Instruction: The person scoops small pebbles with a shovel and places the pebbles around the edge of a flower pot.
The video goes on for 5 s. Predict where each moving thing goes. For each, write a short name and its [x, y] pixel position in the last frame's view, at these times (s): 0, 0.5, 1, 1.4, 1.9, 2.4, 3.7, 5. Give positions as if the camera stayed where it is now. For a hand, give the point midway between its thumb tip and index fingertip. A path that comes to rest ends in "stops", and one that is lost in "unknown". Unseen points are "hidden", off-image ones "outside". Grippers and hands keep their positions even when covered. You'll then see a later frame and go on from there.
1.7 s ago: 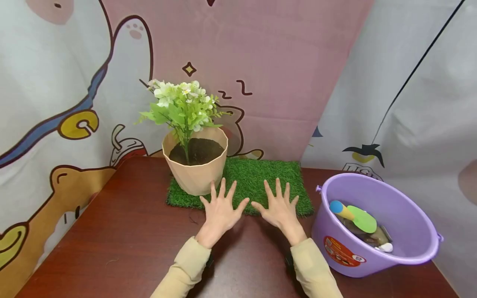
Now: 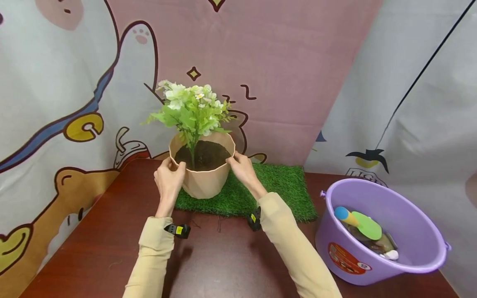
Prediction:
peach flower pot with white flowers: [203, 166] [223, 165] [247, 168] stops
purple bucket of pebbles: [377, 233] [377, 233] [377, 233] [377, 233] [377, 233] [377, 233] [374, 233] [326, 227]
left hand: [184, 162] [204, 161] [229, 165] [227, 159] [258, 168] [327, 195] [339, 199] [292, 199]
right hand: [234, 155] [254, 154] [278, 161] [281, 160] [296, 170] [424, 201] [433, 225] [378, 214]

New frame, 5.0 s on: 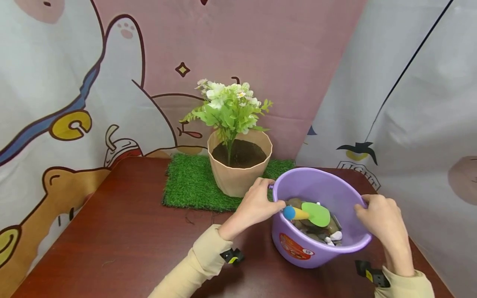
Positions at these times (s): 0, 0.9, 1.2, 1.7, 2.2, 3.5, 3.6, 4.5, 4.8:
purple bucket of pebbles: [317, 219] [278, 220] [267, 221] [259, 223] stops
green toy shovel with yellow handle: [308, 214] [308, 214] [308, 214] [308, 214] [308, 214] [285, 208] [285, 208] [285, 194] [274, 187]
left hand: [284, 193] [242, 195] [231, 196] [222, 197] stops
right hand: [366, 204] [322, 205] [315, 208] [310, 210] [289, 202] [309, 207] [303, 207] [307, 185] [292, 178]

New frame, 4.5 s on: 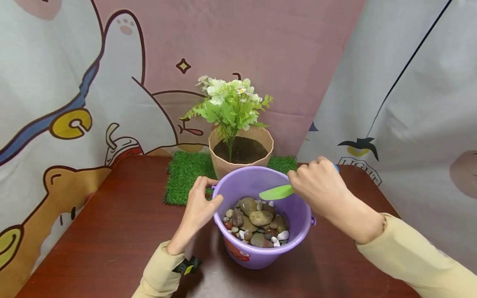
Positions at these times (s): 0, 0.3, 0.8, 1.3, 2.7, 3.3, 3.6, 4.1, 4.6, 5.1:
green toy shovel with yellow handle: [288, 190] [276, 184] [268, 188] [268, 192] [269, 197] [280, 169] [278, 155] [271, 143] [261, 143] [266, 143]
gray-brown oval stone: [248, 204] [248, 204] [248, 204] [243, 207] [240, 205] [250, 169] [249, 153] [248, 140] stops
right hand: [310, 181] [295, 174] [281, 177] [280, 183] [286, 192] [299, 167] [294, 154] [288, 144] [277, 144] [284, 147]

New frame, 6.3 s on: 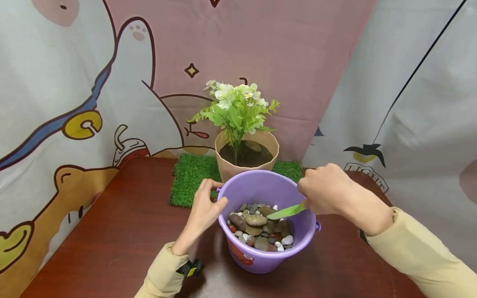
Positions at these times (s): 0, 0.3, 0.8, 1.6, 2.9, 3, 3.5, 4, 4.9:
green toy shovel with yellow handle: [296, 209] [289, 221] [275, 212] [269, 210] [266, 206] [267, 205] [268, 201] [271, 190] [275, 159]
tan oval stone: [256, 220] [256, 220] [251, 213] [246, 209] [240, 204] [240, 203] [241, 196] [248, 175] [258, 151]
right hand: [314, 203] [308, 209] [296, 209] [285, 206] [284, 204] [284, 203] [287, 200] [292, 193] [293, 160]

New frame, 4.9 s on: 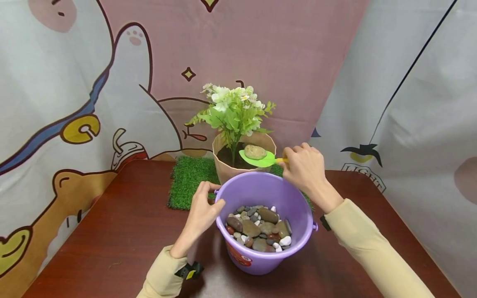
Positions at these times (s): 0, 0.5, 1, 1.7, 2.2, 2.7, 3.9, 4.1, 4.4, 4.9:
green toy shovel with yellow handle: [271, 161] [264, 151] [260, 150] [257, 146] [257, 146] [256, 143] [269, 146] [275, 152] [281, 167] [283, 186]
tan oval stone: [255, 152] [250, 146] [249, 146] [247, 143] [246, 143] [244, 141] [238, 160] stops
right hand: [289, 161] [279, 150] [276, 149] [273, 147] [274, 146] [272, 142] [285, 149] [292, 154] [303, 168] [307, 186]

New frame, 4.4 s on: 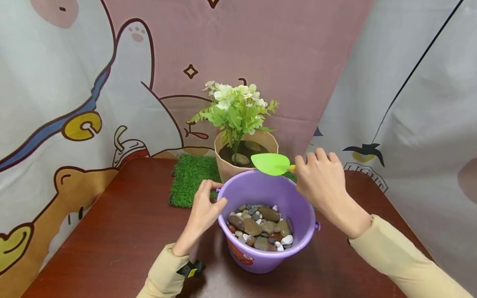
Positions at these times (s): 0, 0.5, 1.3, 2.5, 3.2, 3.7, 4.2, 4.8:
green toy shovel with yellow handle: [284, 166] [286, 185] [284, 226] [277, 209] [269, 210] [267, 207] [268, 205] [272, 199]
flat brown stone: [252, 227] [252, 227] [252, 227] [247, 214] [245, 210] [241, 207] [239, 204] [244, 193]
right hand: [306, 167] [310, 186] [300, 216] [292, 204] [285, 206] [283, 204] [284, 203] [291, 198]

